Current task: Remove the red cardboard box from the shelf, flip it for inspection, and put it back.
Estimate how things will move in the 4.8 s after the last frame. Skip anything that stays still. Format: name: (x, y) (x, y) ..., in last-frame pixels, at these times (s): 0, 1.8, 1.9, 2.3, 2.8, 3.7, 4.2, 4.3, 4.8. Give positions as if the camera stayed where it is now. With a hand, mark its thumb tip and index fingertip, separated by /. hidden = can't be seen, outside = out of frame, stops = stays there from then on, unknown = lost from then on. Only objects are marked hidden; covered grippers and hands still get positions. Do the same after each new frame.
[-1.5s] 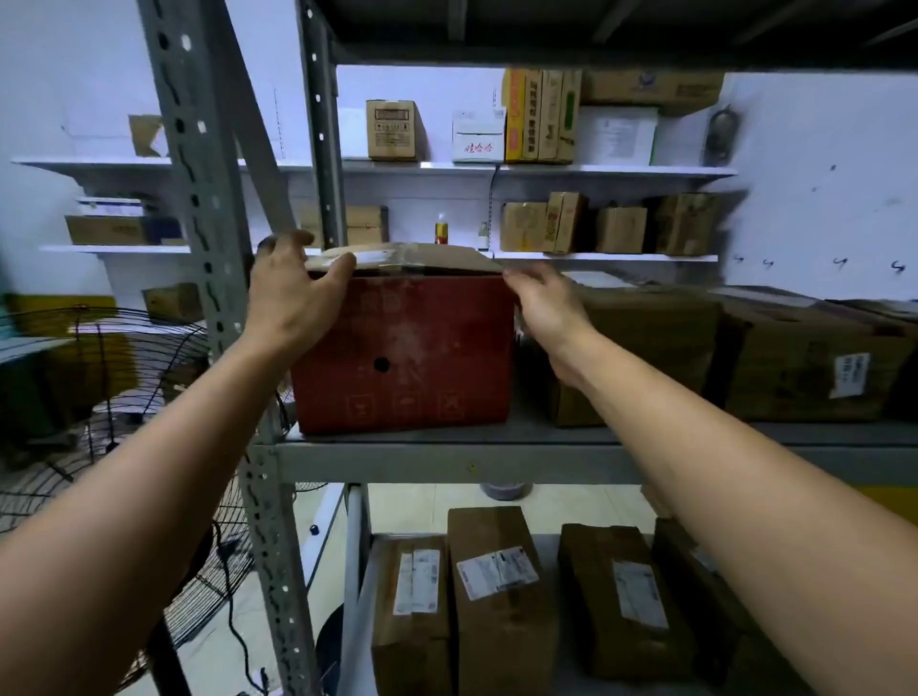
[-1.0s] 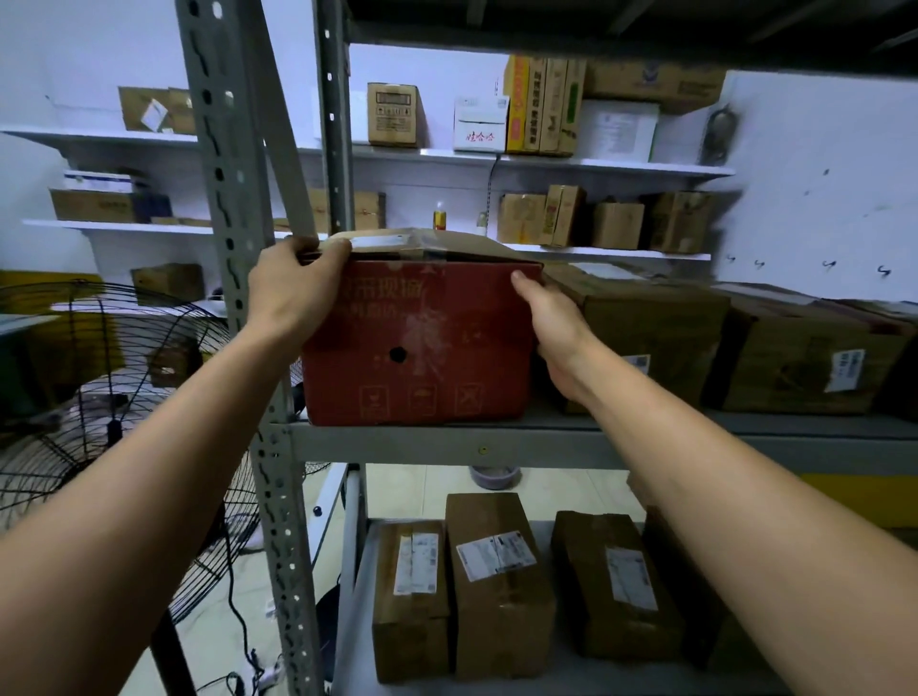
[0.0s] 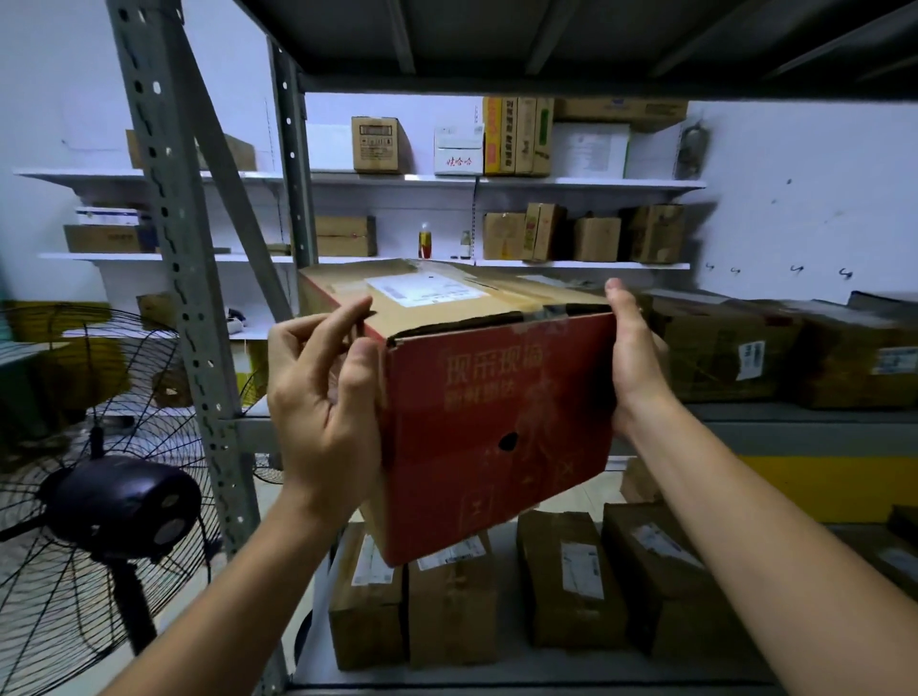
red cardboard box: (466, 402) (650, 404) (652, 386) (660, 339) (657, 333) (641, 318) (646, 269) (648, 245) (641, 234)
left hand: (356, 336)/(361, 300) (472, 386)/(473, 323) (482, 396)/(474, 312) (500, 419)/(468, 298) (523, 392)/(481, 289) (536, 286)/(477, 243) (523, 280)/(446, 216) (518, 266)/(444, 208) (452, 228)/(454, 174)

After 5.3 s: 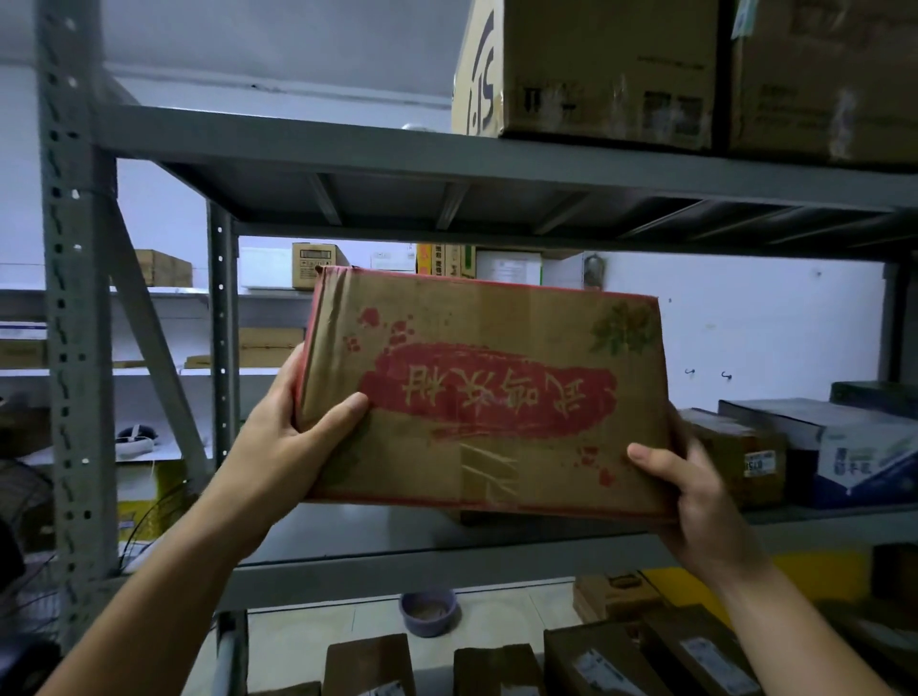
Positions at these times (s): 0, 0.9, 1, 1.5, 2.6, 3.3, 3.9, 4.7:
red cardboard box: (488, 395) (464, 386) (471, 383) (467, 375) (410, 365) (346, 378) (284, 391) (301, 452)
left hand: (370, 396)/(341, 335) (281, 399)/(298, 340) (290, 422)/(305, 334) (332, 368)/(299, 330) (314, 362)/(294, 368) (260, 390)/(224, 353) (199, 350)/(170, 320) (246, 379)/(231, 377)
right hand: (620, 450)/(617, 400) (602, 408)/(624, 373) (610, 409)/(623, 378) (616, 392)/(613, 378) (571, 405)/(523, 419) (473, 417)/(435, 426) (400, 408)/(363, 420) (383, 434)/(373, 447)

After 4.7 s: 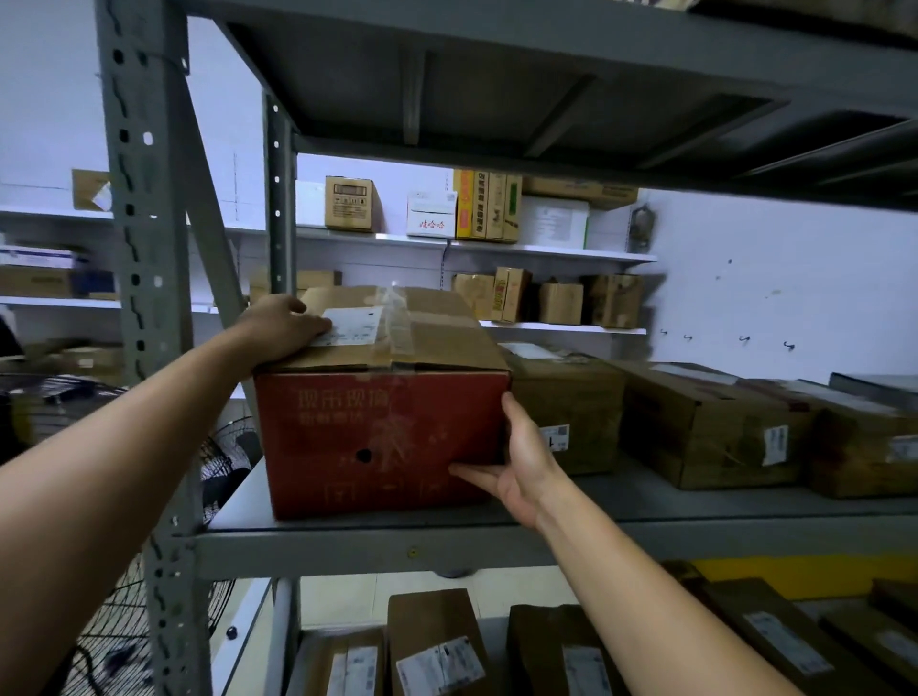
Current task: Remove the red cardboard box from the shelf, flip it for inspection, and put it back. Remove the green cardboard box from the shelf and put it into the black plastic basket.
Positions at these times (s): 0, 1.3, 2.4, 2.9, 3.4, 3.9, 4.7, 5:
red cardboard box: (382, 405) (366, 414) (354, 413) stops
cardboard box with green lettering: (562, 405) (562, 405) (633, 406) (687, 408) (755, 393) (820, 446) outside outside
left hand: (333, 319)/(311, 315) (442, 324)/(434, 310) (538, 360)/(510, 364) (564, 371)/(519, 358) (594, 386)/(555, 365) (625, 454)/(603, 437) (687, 477)/(597, 413) (731, 477)/(654, 429)
right hand: (500, 393)/(478, 406) (547, 418)/(543, 414) (610, 397)/(595, 390) (658, 385)/(619, 387) (714, 404)/(683, 404) (806, 484)/(780, 475) outside/(898, 520) outside

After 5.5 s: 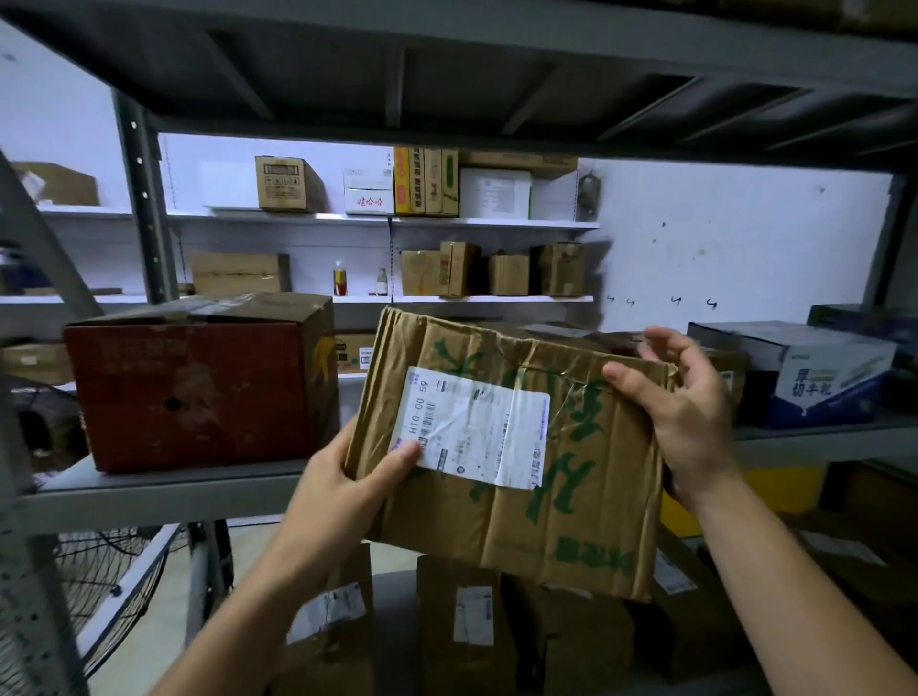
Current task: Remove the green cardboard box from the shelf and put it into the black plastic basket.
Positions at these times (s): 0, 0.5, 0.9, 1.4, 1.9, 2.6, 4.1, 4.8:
cardboard box with green lettering: (509, 448) (476, 434) (492, 407) (486, 403) (503, 371) (470, 374) (846, 476) outside
left hand: (415, 448)/(409, 413) (381, 505)/(369, 458) (397, 469)/(363, 386) (400, 396)/(366, 325) (404, 405)/(370, 316) (360, 389)/(374, 389) (767, 408)/(693, 401) outside
right hand: (613, 367)/(633, 327) (584, 434)/(578, 383) (595, 399)/(595, 367) (585, 424)/(591, 363) (612, 334)/(600, 340) (616, 338)/(603, 338) outside unknown

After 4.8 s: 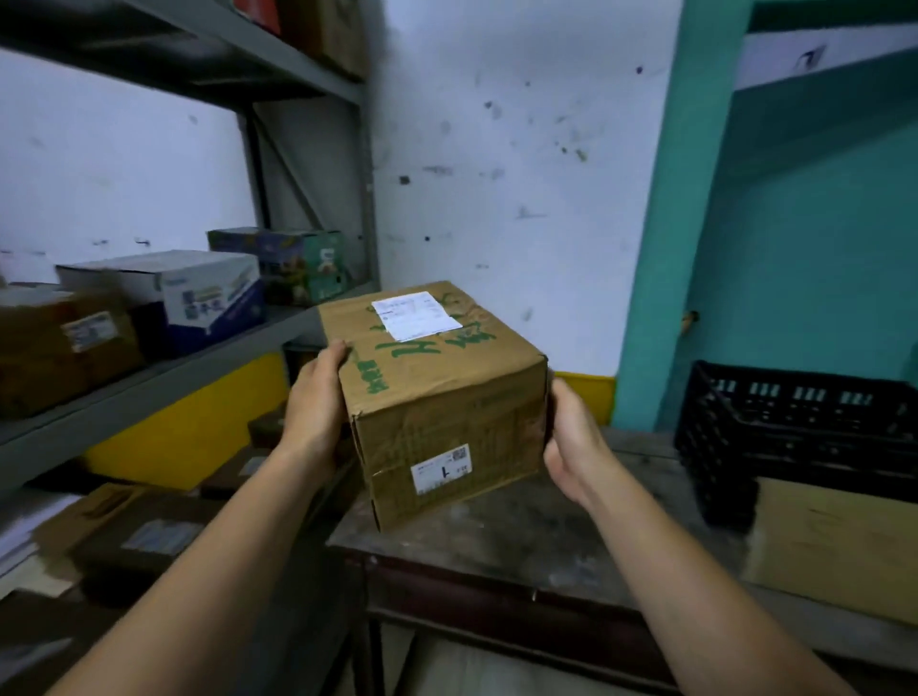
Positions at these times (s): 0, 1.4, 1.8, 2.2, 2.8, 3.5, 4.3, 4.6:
cardboard box with green lettering: (438, 399) (769, 340) (800, 333) (820, 354) (798, 376) (772, 404) (760, 424) (759, 427)
left hand: (343, 333)/(359, 351) (705, 301)/(709, 311) (741, 297)/(742, 308) (773, 316)/(764, 330) (756, 338)/(760, 357) (751, 388)/(735, 389) (772, 436)/(745, 427) (767, 437)/(743, 427)
right hand: (545, 376)/(502, 383) (868, 317)/(829, 322) (878, 323)/(850, 324) (877, 334)/(850, 339) (835, 357)/(825, 371) (800, 392)/(791, 405) (787, 430)/(789, 435) (780, 432)/(783, 431)

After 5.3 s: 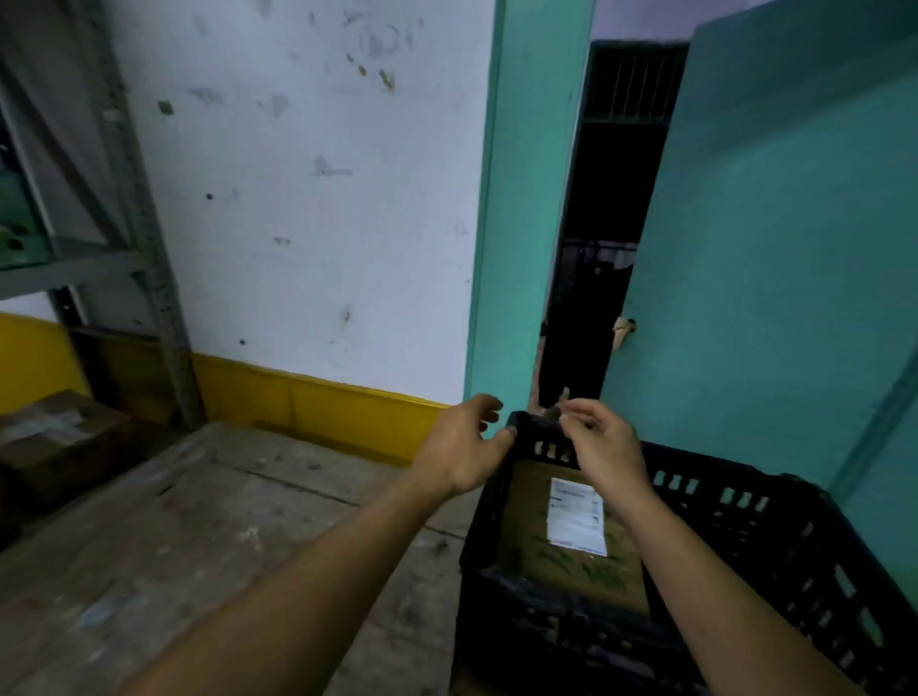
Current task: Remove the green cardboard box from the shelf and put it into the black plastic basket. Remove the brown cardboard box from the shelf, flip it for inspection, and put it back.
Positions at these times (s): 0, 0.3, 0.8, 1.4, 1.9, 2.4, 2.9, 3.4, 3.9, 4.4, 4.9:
left hand: (506, 422)/(493, 401) (343, 365)/(335, 344) outside unknown
right hand: (558, 410)/(554, 400) (407, 353)/(400, 339) outside outside unknown

